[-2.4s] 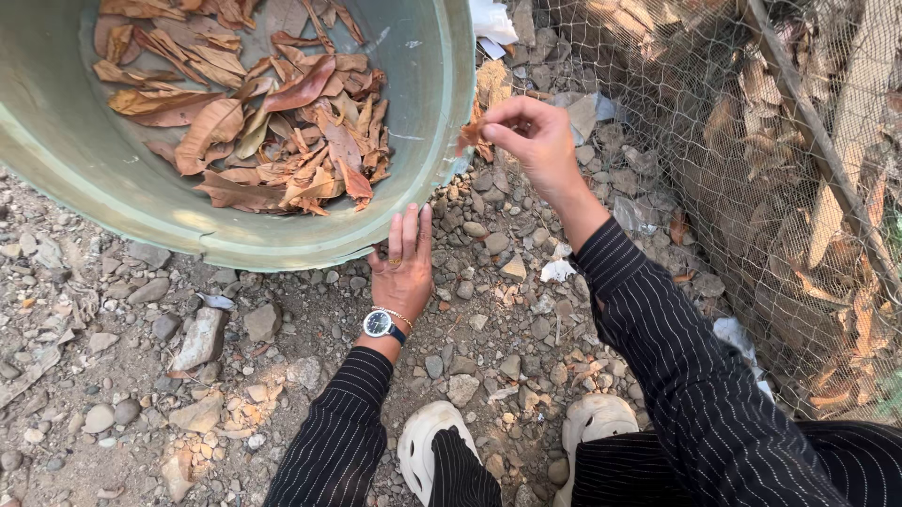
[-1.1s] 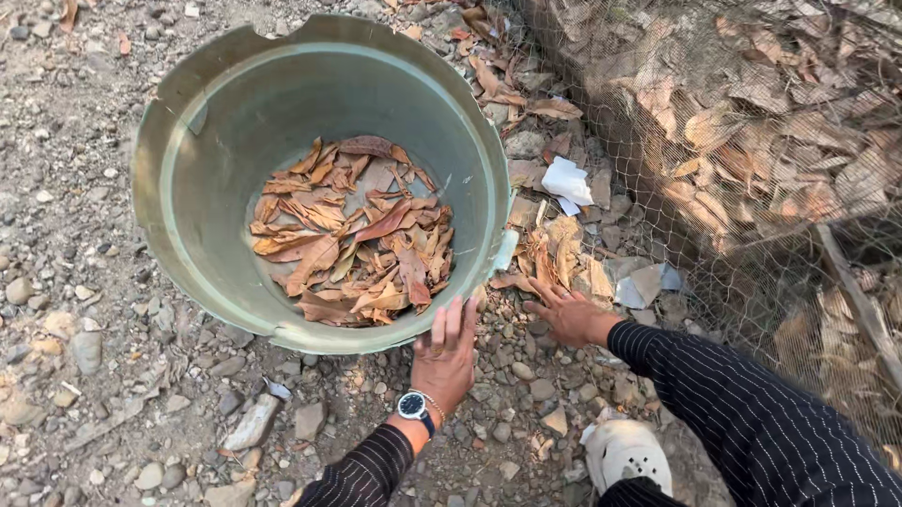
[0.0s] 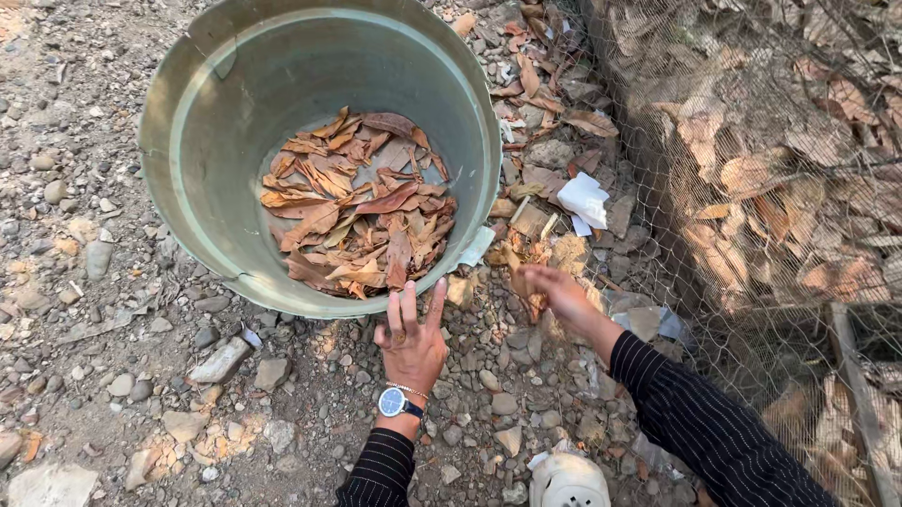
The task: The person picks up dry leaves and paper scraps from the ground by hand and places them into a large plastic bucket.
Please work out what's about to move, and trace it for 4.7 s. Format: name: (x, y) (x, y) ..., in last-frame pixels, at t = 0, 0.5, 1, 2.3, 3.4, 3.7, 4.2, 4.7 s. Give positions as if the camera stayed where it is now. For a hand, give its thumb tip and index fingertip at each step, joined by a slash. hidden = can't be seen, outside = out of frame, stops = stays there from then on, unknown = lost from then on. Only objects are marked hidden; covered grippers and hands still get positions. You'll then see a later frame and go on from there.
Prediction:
tan pointed dry leaf: (516, 268) (471, 210) (435, 229) (435, 229) hidden hidden hidden hidden
curled pale brown leaf: hidden hidden hidden hidden hidden (511, 212) (440, 200) (418, 245)
left hand: (426, 321)/(440, 283) (429, 323)/(439, 291) (432, 320)/(439, 300) stops
right hand: (529, 278)/(520, 269) (500, 220)/(478, 204) (507, 282)/(508, 265) (539, 214)/(516, 196) (497, 262)/(487, 261) (537, 237)/(526, 239) (499, 224)/(480, 222) (497, 263)/(490, 255)

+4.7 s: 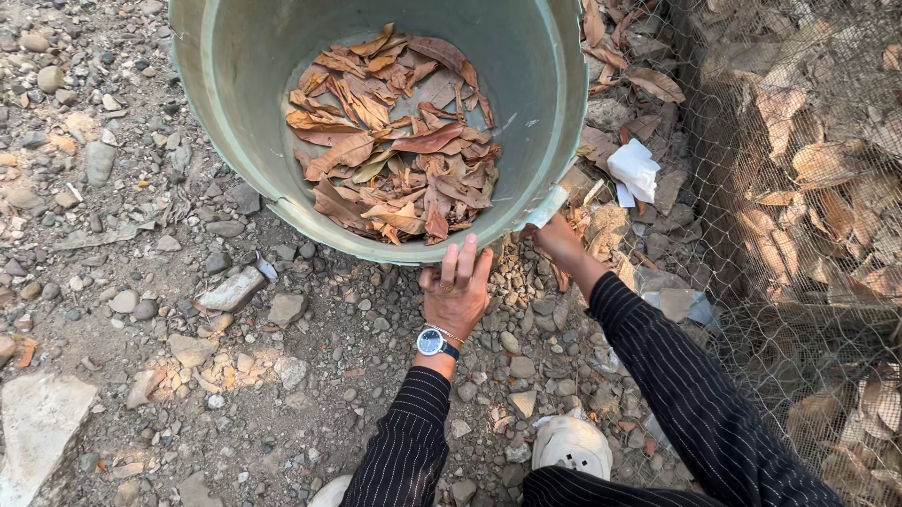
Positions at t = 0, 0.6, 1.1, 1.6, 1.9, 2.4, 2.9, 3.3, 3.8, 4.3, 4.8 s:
small rounded brown leaf: hidden (528, 232) (525, 171) hidden hidden hidden hidden hidden hidden hidden hidden
narrow yellow-brown leaf: hidden hidden hidden hidden hidden (573, 223) (554, 139) hidden hidden hidden hidden
folded tan dry leaf: hidden hidden hidden hidden hidden (559, 259) (559, 259) (559, 259) (559, 259) (550, 255) (614, 167)
right hand: (535, 221)/(528, 211) (528, 221)/(522, 223) (578, 195)/(554, 181) (545, 237)/(549, 217) (536, 253)/(554, 223) (586, 221)/(575, 222) (590, 157)/(565, 136) (584, 178)/(580, 172) (557, 258)/(561, 225) (552, 252)/(555, 243) (622, 167)/(618, 164)

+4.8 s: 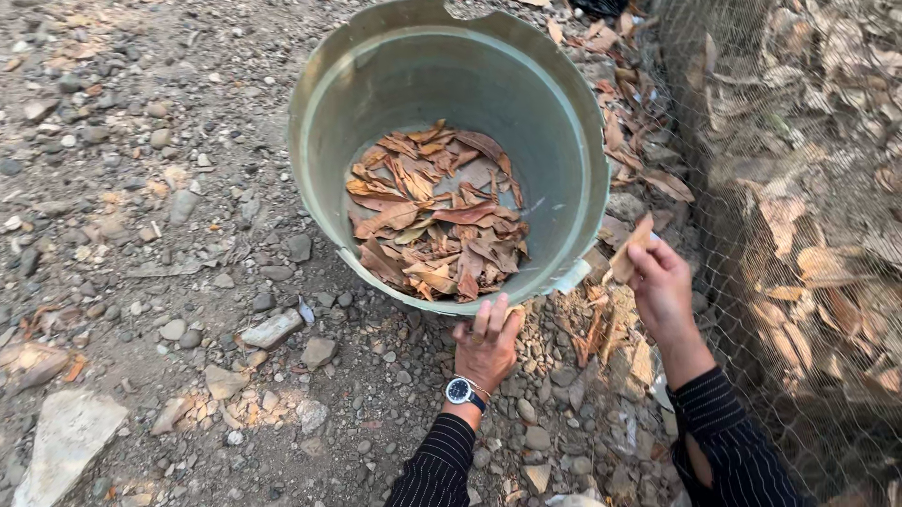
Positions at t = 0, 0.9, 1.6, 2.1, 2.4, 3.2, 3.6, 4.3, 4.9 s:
folded tan dry leaf: (630, 249) (480, 253) (480, 253) (480, 253) (480, 253) hidden hidden hidden hidden
long narrow orange-brown leaf: hidden hidden (599, 324) (618, 274) (604, 209) (513, 249) stops
right hand: (637, 251)/(633, 248) (581, 330)/(574, 319) (591, 349)/(605, 330) (607, 293)/(607, 294) (614, 233)/(610, 225) (574, 344)/(573, 327) (589, 336)/(585, 336) (582, 364)/(575, 360) (577, 372)/(576, 368)

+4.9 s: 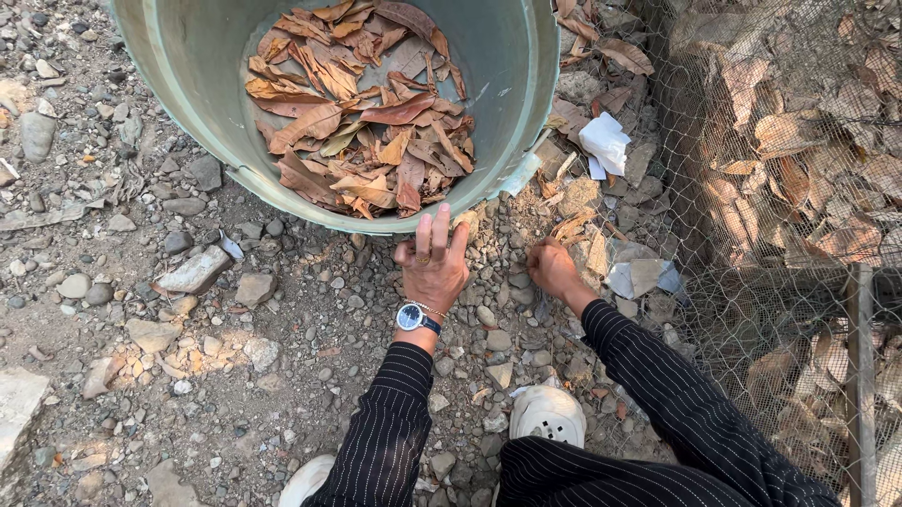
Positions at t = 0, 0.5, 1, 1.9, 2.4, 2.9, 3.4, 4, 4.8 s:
small brown leaf fragment: (534, 258) (532, 233) (494, 113) hidden hidden hidden hidden hidden hidden
grey dry leaf: (541, 290) (541, 290) (541, 290) (541, 290) (540, 241) (431, 183) stops
right hand: (533, 272)/(532, 268) (532, 243)/(530, 242) (523, 161)/(520, 139) (558, 291)/(534, 287) (555, 233)/(554, 225) (562, 142)/(559, 126) (551, 246)/(527, 223) (589, 233)/(571, 210) (575, 247)/(564, 246)

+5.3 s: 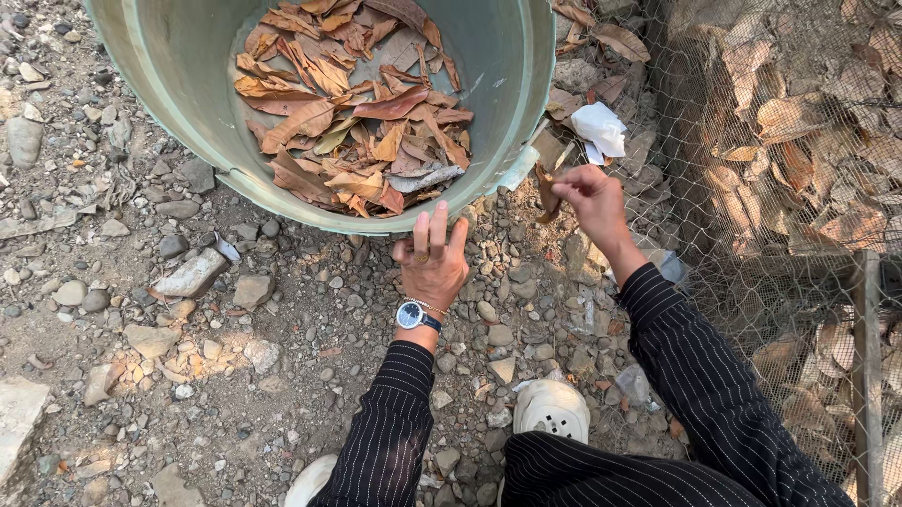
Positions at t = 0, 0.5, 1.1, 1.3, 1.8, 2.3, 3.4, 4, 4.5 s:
large green plastic bucket: (324, 70) (324, 70) (324, 70) (324, 70) (324, 70) (324, 70) (324, 70) outside outside
oval tan dry leaf: (547, 189) (577, 189) (473, 135) (437, 175) (437, 175) (437, 175) (437, 175) (437, 175) hidden
twisted orange-brown leaf: (550, 211) (554, 193) (557, 179) (557, 179) (555, 185) hidden hidden hidden hidden
olive-tan dry leaf: hidden hidden hidden hidden hidden (571, 94) (575, 25) hidden hidden
left hand: (451, 235)/(462, 224) (452, 238)/(463, 224) (453, 237)/(460, 227) (452, 238)/(462, 225) (451, 236)/(461, 222) (450, 237)/(461, 222) (448, 255)/(460, 234) (404, 242)/(417, 218) (322, 78)/(329, 51)
right hand: (557, 188)/(557, 183) (587, 180)/(586, 183) (580, 90)/(574, 79) (562, 160)/(559, 154) (560, 166)/(553, 157) (590, 93)/(580, 75) (587, 59)/(577, 31) (545, 130)/(534, 139) outside

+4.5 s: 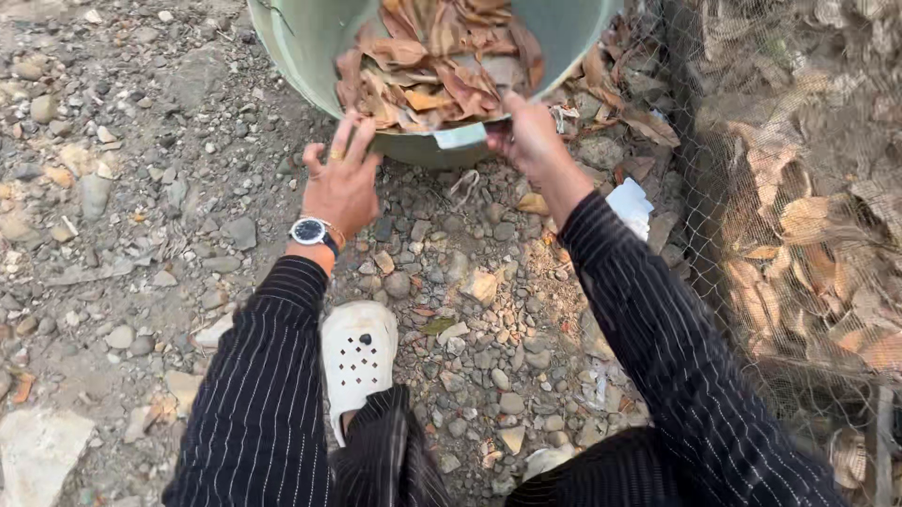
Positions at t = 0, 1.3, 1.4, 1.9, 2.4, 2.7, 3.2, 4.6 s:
large green plastic bucket: (434, 42) outside stops
pale yellow-green leaf: hidden (544, 201) (539, 194) (622, 19) (533, 39) (464, 37) stops
left hand: (365, 184)/(373, 161) (466, 128)/(477, 118) (466, 126)/(477, 119) (466, 131)/(477, 127) (434, 167)/(457, 155) (440, 170)/(466, 149) (458, 161)/(480, 141) (457, 165)/(477, 145)
right hand: (510, 92)/(499, 104) (520, 195)/(528, 196) (524, 185)/(527, 188) (612, 16)/(611, 11) outside (604, 145)/(596, 136) (582, 173)/(590, 180) (568, 126)/(560, 123)

